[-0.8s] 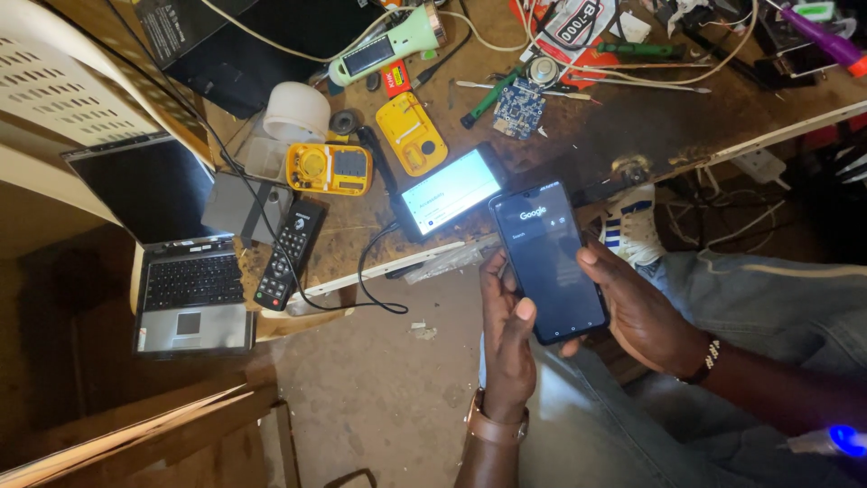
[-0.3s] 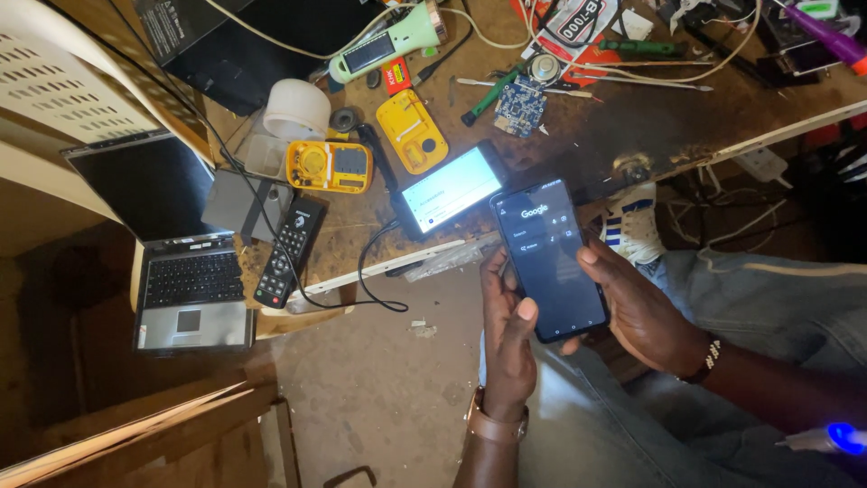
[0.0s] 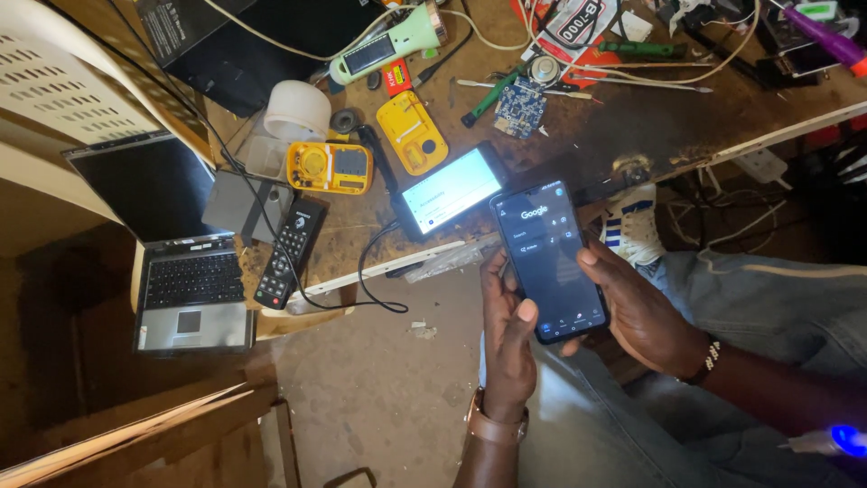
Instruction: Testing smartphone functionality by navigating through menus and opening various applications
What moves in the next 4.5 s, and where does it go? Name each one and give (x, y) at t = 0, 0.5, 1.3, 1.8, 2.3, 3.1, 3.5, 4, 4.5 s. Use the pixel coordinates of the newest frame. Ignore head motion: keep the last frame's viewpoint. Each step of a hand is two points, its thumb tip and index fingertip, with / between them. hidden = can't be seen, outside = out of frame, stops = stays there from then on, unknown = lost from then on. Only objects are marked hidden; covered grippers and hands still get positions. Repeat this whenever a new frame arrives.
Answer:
left hand: (529, 303)/(512, 243) (530, 305)/(512, 246) (529, 309)/(512, 246) (529, 313)/(514, 246) (539, 321)/(514, 238) (539, 317)/(518, 238) (538, 317)/(518, 238) (528, 313)/(513, 245) (534, 308)/(509, 251)
right hand: (586, 255)/(546, 240) (585, 256)/(546, 247) (589, 259)/(560, 253) (586, 253)/(539, 257) (600, 240)/(544, 249) (597, 241)/(548, 238) (596, 240)/(540, 251) (602, 244)/(552, 260) (588, 265)/(547, 255)

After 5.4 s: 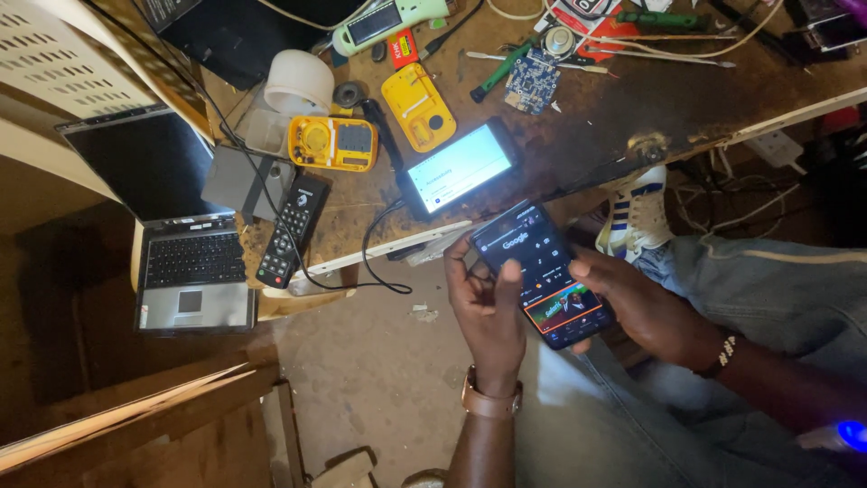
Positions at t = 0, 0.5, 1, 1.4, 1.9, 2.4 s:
black smartphone with dark screen interface: (542, 275) (563, 236) (571, 230) (571, 232) (549, 261) (546, 270)
left hand: (511, 265)/(477, 230) (547, 277)/(520, 210) (572, 297)/(517, 214) (571, 297)/(520, 214) (528, 268)/(498, 218) (486, 266)/(482, 231)
right hand: (574, 258)/(535, 264) (609, 215)/(548, 245) (620, 214)/(566, 213) (615, 221)/(570, 218) (574, 249)/(552, 244) (574, 247)/(529, 264)

